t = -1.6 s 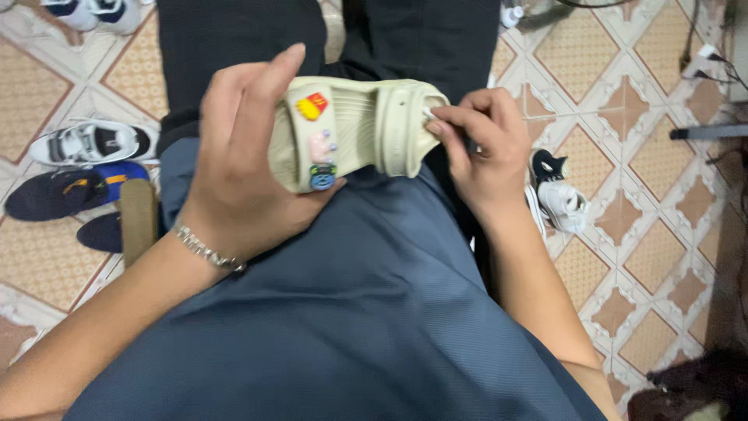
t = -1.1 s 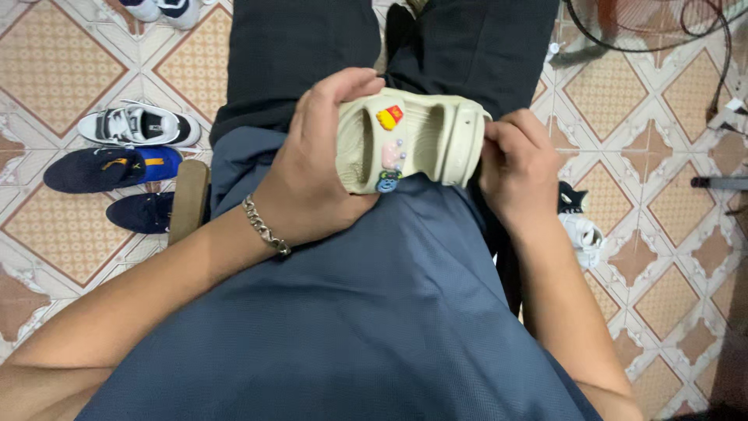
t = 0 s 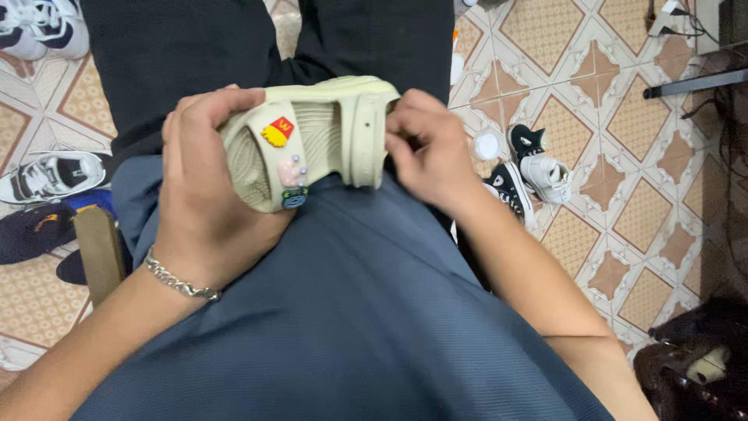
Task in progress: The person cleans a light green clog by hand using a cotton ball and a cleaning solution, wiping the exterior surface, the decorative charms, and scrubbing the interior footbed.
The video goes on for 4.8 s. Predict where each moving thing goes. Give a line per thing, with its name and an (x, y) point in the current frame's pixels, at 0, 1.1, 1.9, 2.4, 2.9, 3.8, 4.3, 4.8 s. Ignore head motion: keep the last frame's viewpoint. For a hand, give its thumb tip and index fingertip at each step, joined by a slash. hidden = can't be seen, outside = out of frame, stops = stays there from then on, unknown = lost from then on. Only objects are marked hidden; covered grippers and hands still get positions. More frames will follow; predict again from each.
light green clog with charms: (310, 140) (312, 149) (314, 202) (314, 202) (314, 202) (302, 158) (284, 178) (239, 196)
small white cotton ball: hidden (450, 98) (438, 34) hidden hidden hidden hidden hidden
translucent cleaning solution bottle: hidden hidden outside outside outside (487, 110) (541, 83) (472, 128)
left hand: (294, 179)/(252, 101) (273, 191)/(259, 90) outside outside outside (234, 65)/(229, 21) (230, 105)/(239, 60) (214, 95)/(216, 68)
right hand: (388, 133)/(390, 128) (451, 99)/(453, 98) (444, 32)/(450, 39) (462, 35)/(456, 24) outside (472, 130)/(452, 90) (513, 91)/(559, 69) (464, 121)/(484, 124)

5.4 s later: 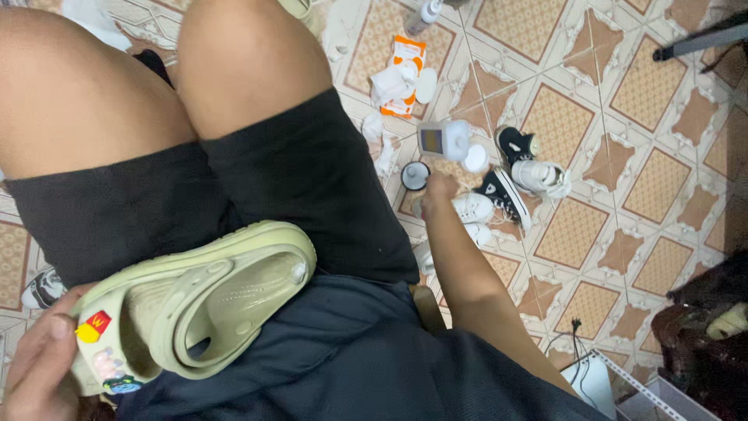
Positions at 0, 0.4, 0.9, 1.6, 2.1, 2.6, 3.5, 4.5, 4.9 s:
light green clog with charms: (189, 310) (231, 277) (227, 207) (254, 203) (247, 203) (248, 197) (209, 224) (227, 221) (230, 218)
small white cotton ball: hidden hidden (311, 253) (252, 254) (246, 249) hidden hidden (124, 298) (140, 266)
left hand: (69, 313)/(110, 290) (96, 381)/(149, 269) (90, 379)/(114, 264) (139, 361)/(136, 265) (133, 360)/(135, 263) (129, 345)/(149, 254) (93, 406)/(36, 352) (97, 332)/(125, 294) (105, 343)/(125, 303)
right hand: (432, 165)/(444, 164) (441, 132)/(446, 114) (320, 255)/(319, 230) (255, 259)/(258, 246) (265, 252)/(256, 243) (257, 260)/(241, 251) (206, 287)/(204, 281) (148, 286)/(150, 292) (153, 270)/(155, 276)

